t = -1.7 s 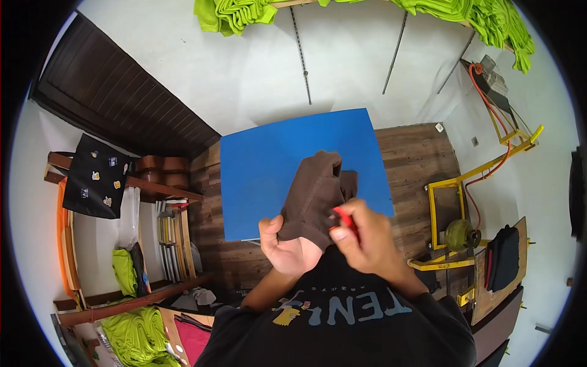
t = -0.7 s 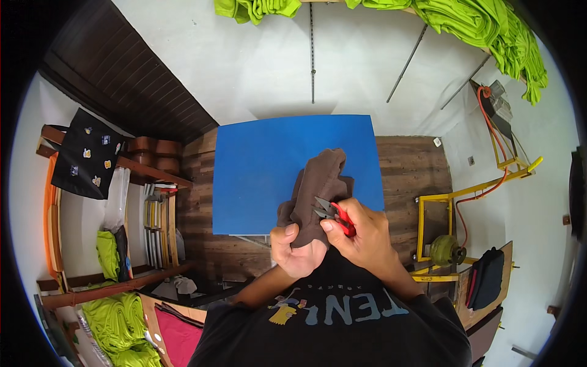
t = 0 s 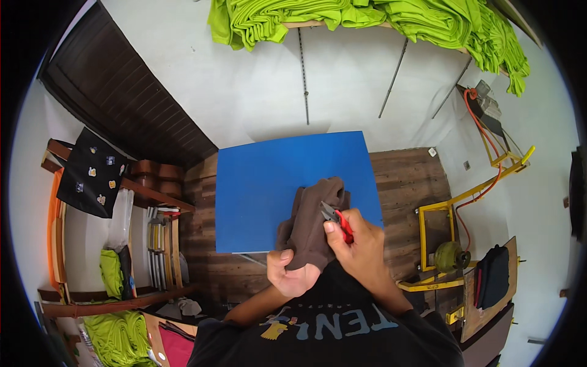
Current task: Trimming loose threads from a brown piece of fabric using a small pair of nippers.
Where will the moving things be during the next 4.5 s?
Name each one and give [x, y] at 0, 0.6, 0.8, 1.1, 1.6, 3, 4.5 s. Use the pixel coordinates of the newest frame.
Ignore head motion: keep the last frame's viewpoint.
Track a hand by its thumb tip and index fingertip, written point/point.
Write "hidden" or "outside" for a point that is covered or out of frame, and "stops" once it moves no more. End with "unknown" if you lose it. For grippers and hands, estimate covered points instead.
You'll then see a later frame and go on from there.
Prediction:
brown fabric garment: [310, 222] [293, 225] [295, 216] [307, 196] [322, 172] [348, 166] [318, 208]
red thread nippers: [338, 220] [323, 221] [323, 210] [336, 188] [350, 160] [370, 164] [348, 208]
left hand: [285, 245]/[308, 205] [267, 254]/[293, 210] [273, 243]/[295, 199] [287, 224]/[307, 186] [304, 197]/[327, 160] [340, 163]/[347, 154] [309, 205]/[314, 187]
right hand: [325, 226]/[340, 222] [311, 227]/[323, 226] [316, 216]/[327, 218] [326, 192]/[340, 194] [342, 165]/[354, 168] [361, 170]/[374, 167] [338, 212]/[354, 212]

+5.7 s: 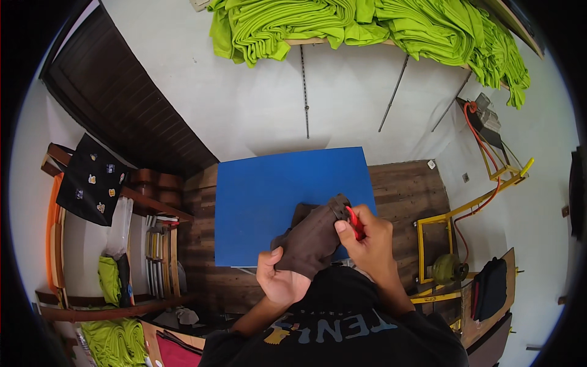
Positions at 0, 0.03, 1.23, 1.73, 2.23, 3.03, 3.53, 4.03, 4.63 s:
brown fabric garment: [310, 237] [311, 235] [327, 204] [354, 234] [336, 254] [318, 286] [283, 273] [282, 248] [312, 236]
red thread nippers: [351, 218] [350, 217] [354, 225] [404, 242] [398, 261] [376, 304] [318, 283] [325, 272] [349, 247]
left hand: [276, 244]/[313, 218] [278, 244]/[315, 217] [292, 205]/[347, 183] [374, 227]/[387, 233] [291, 230]/[308, 233] [273, 264]/[302, 253] [247, 247]/[264, 238] [254, 237]/[270, 222] [299, 232]/[308, 216]
right hand: [337, 224]/[351, 219] [335, 223]/[349, 220] [339, 231]/[354, 224] [383, 246]/[398, 246] [375, 263]/[390, 266] [349, 306]/[360, 300] [295, 281]/[314, 283] [306, 275]/[317, 268] [333, 253]/[346, 242]

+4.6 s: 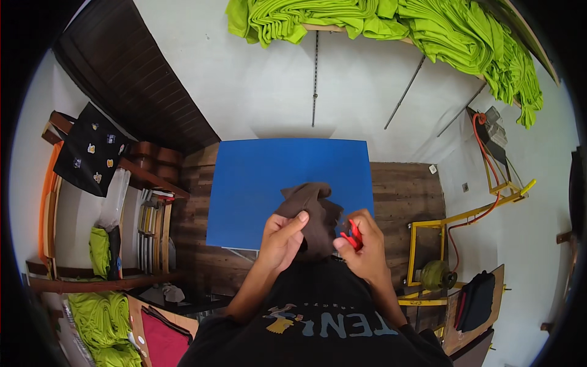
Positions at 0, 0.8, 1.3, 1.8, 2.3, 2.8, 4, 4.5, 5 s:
brown fabric garment: [314, 218] [300, 194] [281, 167] [219, 161] [211, 170] [216, 168] [227, 178] [229, 169] [217, 168]
red thread nippers: [351, 236] [319, 201] [299, 168] [233, 171] [217, 175] [225, 165] [240, 165] [238, 158] [222, 162]
left hand: [300, 213]/[312, 197] [295, 205]/[311, 204] [274, 172]/[287, 170] [213, 167]/[225, 164] [202, 176]/[215, 170] [205, 174]/[222, 165] [215, 178]/[234, 171] [218, 172]/[236, 167] [208, 164]/[220, 161]
right hand: [334, 239]/[348, 230] [311, 205]/[315, 197] [290, 170]/[293, 163] [226, 175]/[235, 168] [212, 176]/[219, 172] [219, 168]/[227, 167] [233, 167]/[242, 167] [233, 161]/[242, 157] [217, 167]/[226, 161]

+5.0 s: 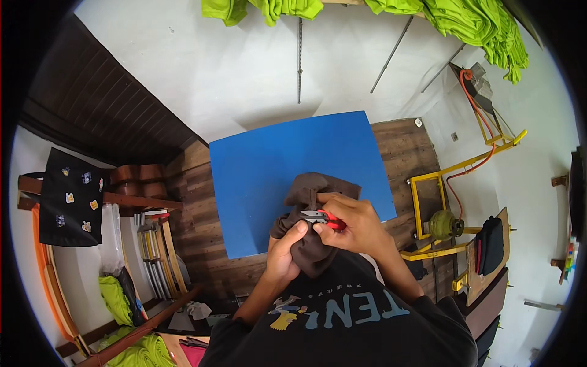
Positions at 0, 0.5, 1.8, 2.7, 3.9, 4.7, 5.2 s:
brown fabric garment: [310, 225] [299, 239] [308, 234] [304, 236] [317, 229] [310, 227] [307, 224]
red thread nippers: [324, 218] [318, 228] [328, 218] [330, 217] [344, 217] [350, 207] [343, 223]
left hand: [297, 224]/[308, 212] [295, 248]/[303, 231] [303, 252]/[312, 223] [305, 249]/[313, 233] [323, 252]/[327, 231] [319, 235]/[324, 220] [313, 230]/[317, 224]
right hand: [318, 227]/[329, 215] [312, 236]/[322, 225] [322, 226]/[332, 219] [325, 225]/[332, 217] [338, 224]/[352, 220] [330, 217]/[342, 215] [330, 229]/[344, 219]

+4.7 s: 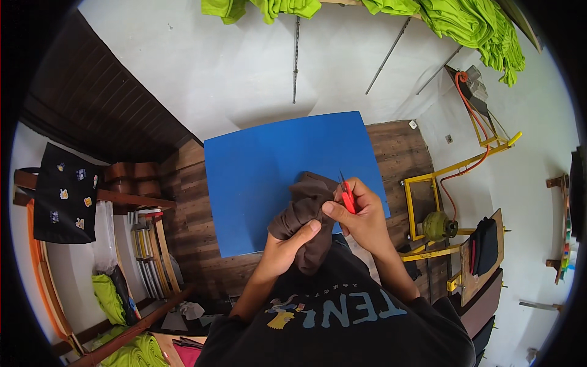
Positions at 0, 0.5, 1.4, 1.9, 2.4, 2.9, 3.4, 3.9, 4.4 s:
brown fabric garment: [307, 216] [304, 212] [296, 213] [265, 263] [297, 247] [235, 236] [281, 221] [283, 216] [299, 203]
red thread nippers: [348, 195] [341, 211] [330, 222] [322, 237] [376, 239] [314, 249] [372, 218] [349, 207] [363, 196]
left hand: [316, 223]/[322, 208] [310, 218]/[315, 212] [302, 223]/[308, 218] [284, 286]/[287, 251] [305, 289]/[284, 297] [157, 265]/[210, 202] [246, 226]/[250, 201] [260, 227]/[264, 197] [276, 190]/[282, 178]
right hand: [327, 205]/[340, 204] [328, 217]/[342, 207] [315, 232]/[330, 222] [291, 243]/[308, 236] [352, 234]/[360, 227] [297, 253]/[301, 244] [342, 221]/[353, 209] [334, 218]/[343, 203] [341, 214]/[353, 195]

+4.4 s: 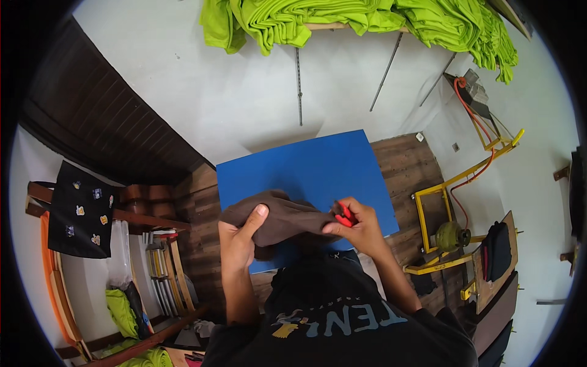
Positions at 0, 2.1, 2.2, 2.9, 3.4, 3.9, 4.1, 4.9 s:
brown fabric garment: [284, 220] [332, 282] [325, 260] [270, 240] [301, 316] [283, 281] [289, 256] [288, 278]
red thread nippers: [342, 214] [396, 231] [391, 235] [405, 235] [456, 258] [305, 234] [327, 220] [356, 232]
left hand: [262, 210]/[267, 200] [273, 231]/[311, 212] [297, 251]/[329, 236] [144, 259]/[188, 229] [206, 301]/[216, 296] [260, 270]/[267, 258] [270, 249]/[284, 235] [251, 279]/[262, 270]
right hand: [323, 230]/[334, 213] [373, 240]/[390, 229] [366, 248]/[385, 234] [387, 237]/[393, 232] [407, 273]/[419, 248] [288, 245]/[288, 233] [319, 225]/[313, 226] [332, 237]/[333, 232]

